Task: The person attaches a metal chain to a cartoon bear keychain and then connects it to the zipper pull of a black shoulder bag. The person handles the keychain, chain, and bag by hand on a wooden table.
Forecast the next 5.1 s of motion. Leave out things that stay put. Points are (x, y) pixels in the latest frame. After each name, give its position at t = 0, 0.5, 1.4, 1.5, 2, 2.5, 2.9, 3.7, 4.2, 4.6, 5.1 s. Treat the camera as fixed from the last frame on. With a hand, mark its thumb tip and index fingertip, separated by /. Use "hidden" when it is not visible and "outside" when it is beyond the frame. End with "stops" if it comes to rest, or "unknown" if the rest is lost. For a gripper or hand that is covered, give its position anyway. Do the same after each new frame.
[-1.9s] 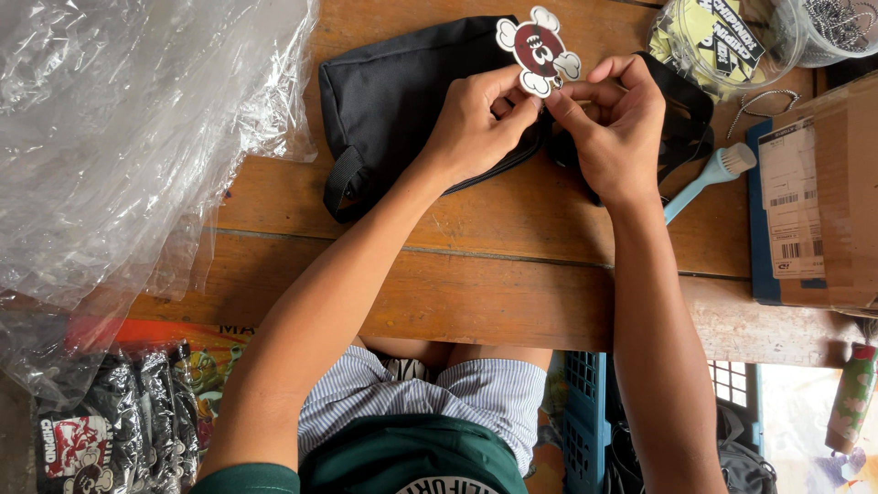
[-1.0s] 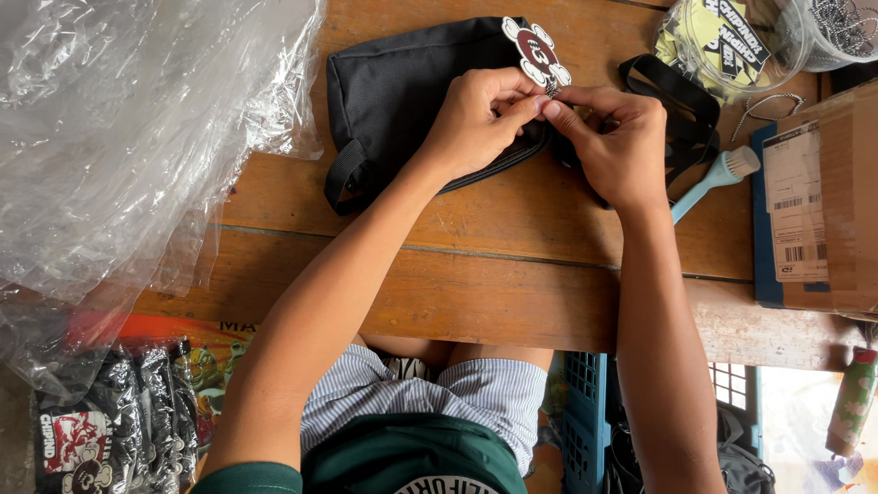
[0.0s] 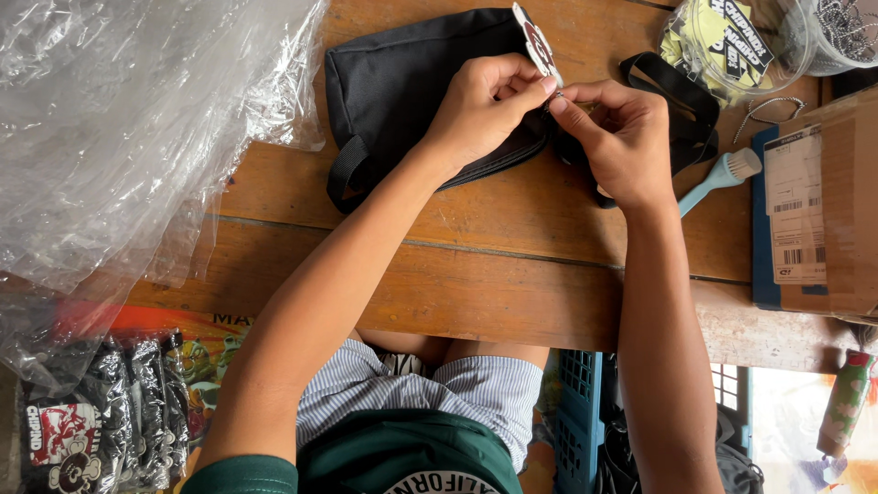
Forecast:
maroon and white cartoon keychain tag: (538, 45) (535, 51) (541, 58) (543, 58) (546, 51) (549, 51) (561, 50) (565, 51) (541, 57) (531, 54) (534, 63)
left hand: (555, 83)/(555, 95) (544, 87)/(545, 100) (547, 86)/(545, 103) (549, 93)/(545, 109) (550, 111)/(555, 103) (548, 110)/(557, 104) (544, 101)/(558, 97) (540, 99)/(558, 94) (540, 92)/(536, 103) (540, 99)/(540, 101) (548, 103)/(547, 97)

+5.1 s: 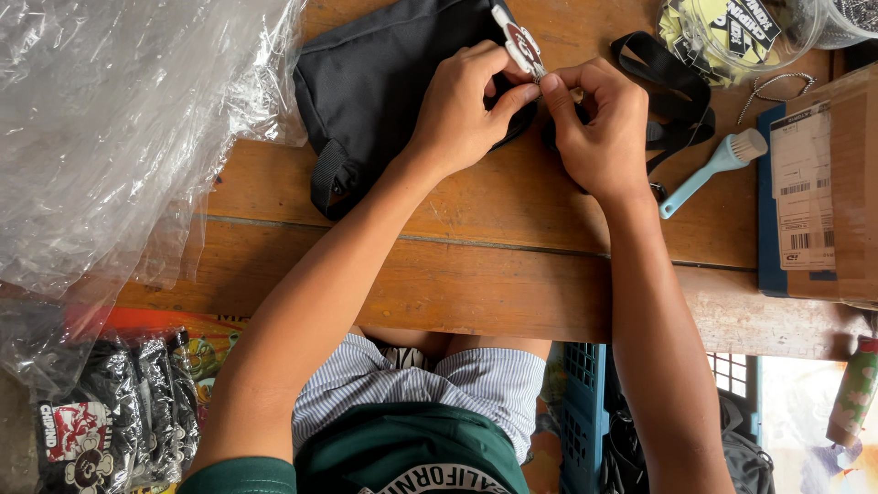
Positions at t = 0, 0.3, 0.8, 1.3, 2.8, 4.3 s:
maroon and white cartoon keychain tag: (520, 45) (559, 34) (533, 38) (501, 61) (512, 67) (520, 66)
left hand: (537, 87)/(535, 81) (539, 92)/(539, 77) (542, 96)/(523, 95) (517, 91)/(515, 101) (522, 101)/(503, 106) (534, 93)/(524, 105)

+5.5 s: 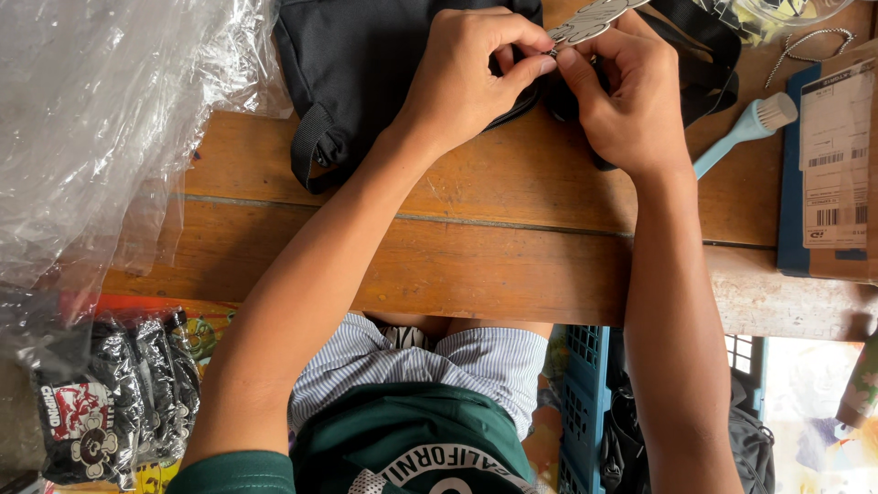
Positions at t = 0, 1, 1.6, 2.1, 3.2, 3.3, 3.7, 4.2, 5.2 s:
maroon and white cartoon keychain tag: (593, 18) (573, 29) (585, 27) (571, 35) (551, 11) (550, 10) (554, 9) (554, 7) outside
black shoulder bag: (380, 62) (377, 61) (379, 57) (378, 59) (385, 51) (386, 50) (388, 49) (399, 51) (399, 51)
left hand: (552, 60)/(554, 52) (535, 55)/(533, 55) (550, 58)/(545, 56) (534, 69)/(533, 61) (536, 55)/(542, 58) (533, 53)/(539, 58) (533, 70)/(543, 60) (535, 70)/(523, 75) (540, 56)/(541, 62)
right hand: (561, 51)/(567, 73) (558, 59)/(563, 70) (564, 59)/(561, 65) (568, 57)/(581, 78) (564, 53)/(560, 62) (566, 55)/(561, 58) (567, 55)/(562, 56) (566, 57)/(561, 57) (534, 79)/(556, 63)

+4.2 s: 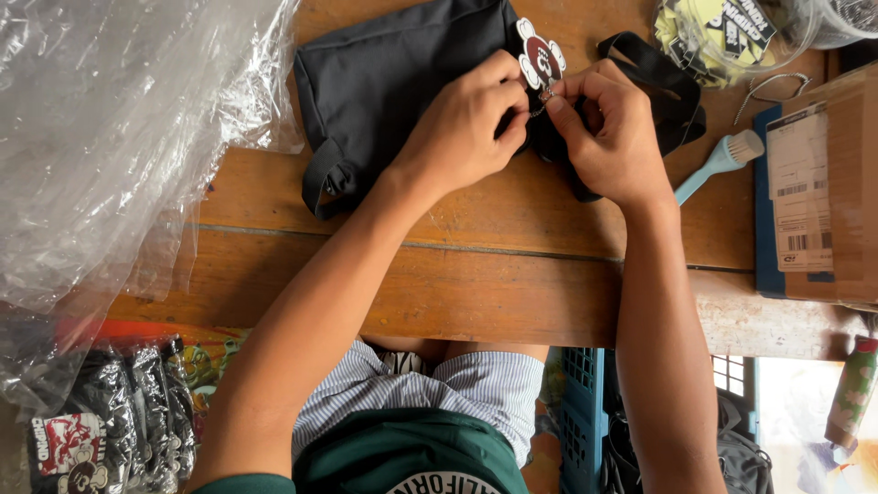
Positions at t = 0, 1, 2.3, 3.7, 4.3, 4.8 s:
maroon and white cartoon keychain tag: (540, 59) (546, 53) (568, 64) (522, 25) (509, 30) (534, 25)
small metal ball chain: (545, 97) (536, 104) hidden (548, 72) stops
left hand: (525, 112)/(514, 117) (529, 100)/(531, 105) (542, 94)/(509, 76) (542, 60)/(555, 72) (545, 70)/(549, 66) (548, 106)/(559, 89)
right hand: (552, 101)/(549, 101) (524, 120)/(544, 106) (533, 113)/(535, 110) (553, 85)/(550, 83) (555, 76)/(556, 84) (548, 84)/(553, 77)

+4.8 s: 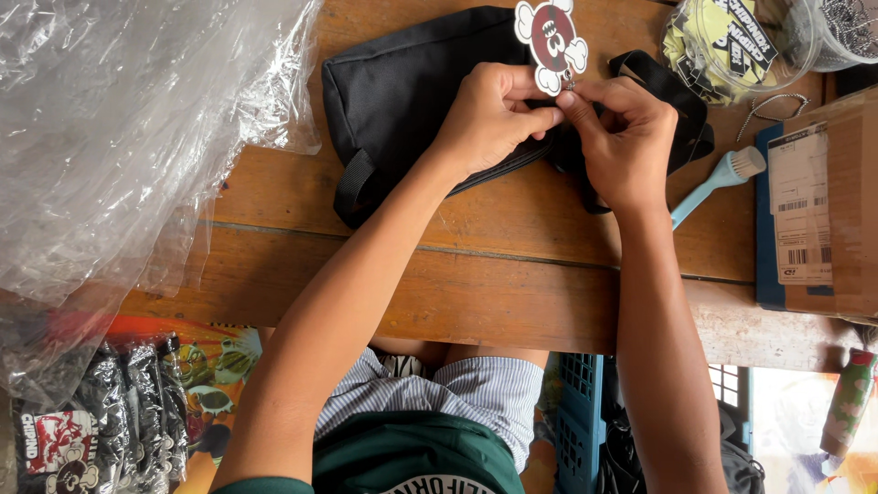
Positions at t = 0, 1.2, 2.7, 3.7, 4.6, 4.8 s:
left hand: (562, 117)/(573, 101) (568, 93)/(560, 100) (564, 90)/(557, 105) (561, 100)/(536, 122) stops
right hand: (562, 96)/(568, 89) (575, 87)/(571, 85) (577, 84)/(574, 104) (568, 91)/(559, 81) (571, 99)/(562, 74) (563, 99)/(564, 64)

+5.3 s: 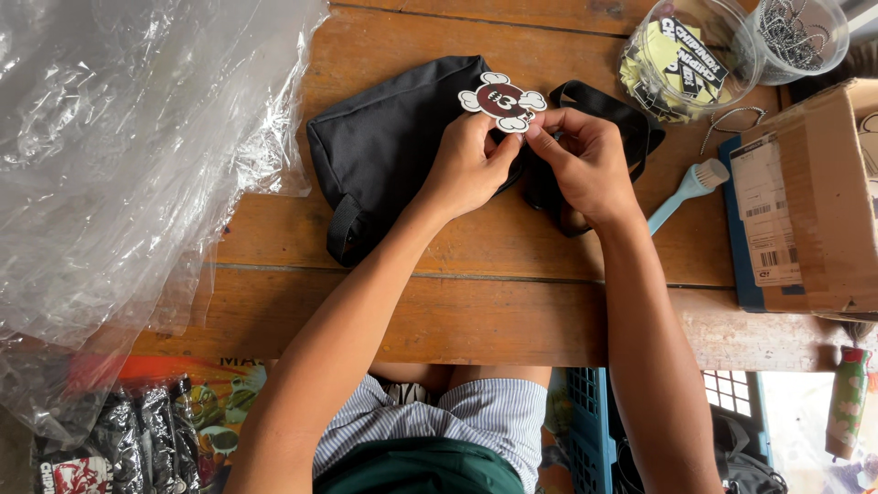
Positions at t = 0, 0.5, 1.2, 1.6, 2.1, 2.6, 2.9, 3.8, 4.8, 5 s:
small metal ball chain: (530, 119) (530, 118) (529, 121) (529, 125) (521, 123) (523, 124) (519, 128) (520, 128) (522, 132) (522, 139)
right hand: (521, 126)/(521, 119) (533, 130)/(532, 126) (527, 130)/(521, 129) (526, 145)/(532, 134) (523, 137)/(529, 130) (527, 140)/(531, 132) (528, 143)/(529, 135) (520, 149)/(527, 140) (522, 142)/(524, 144) (526, 149)/(526, 153)

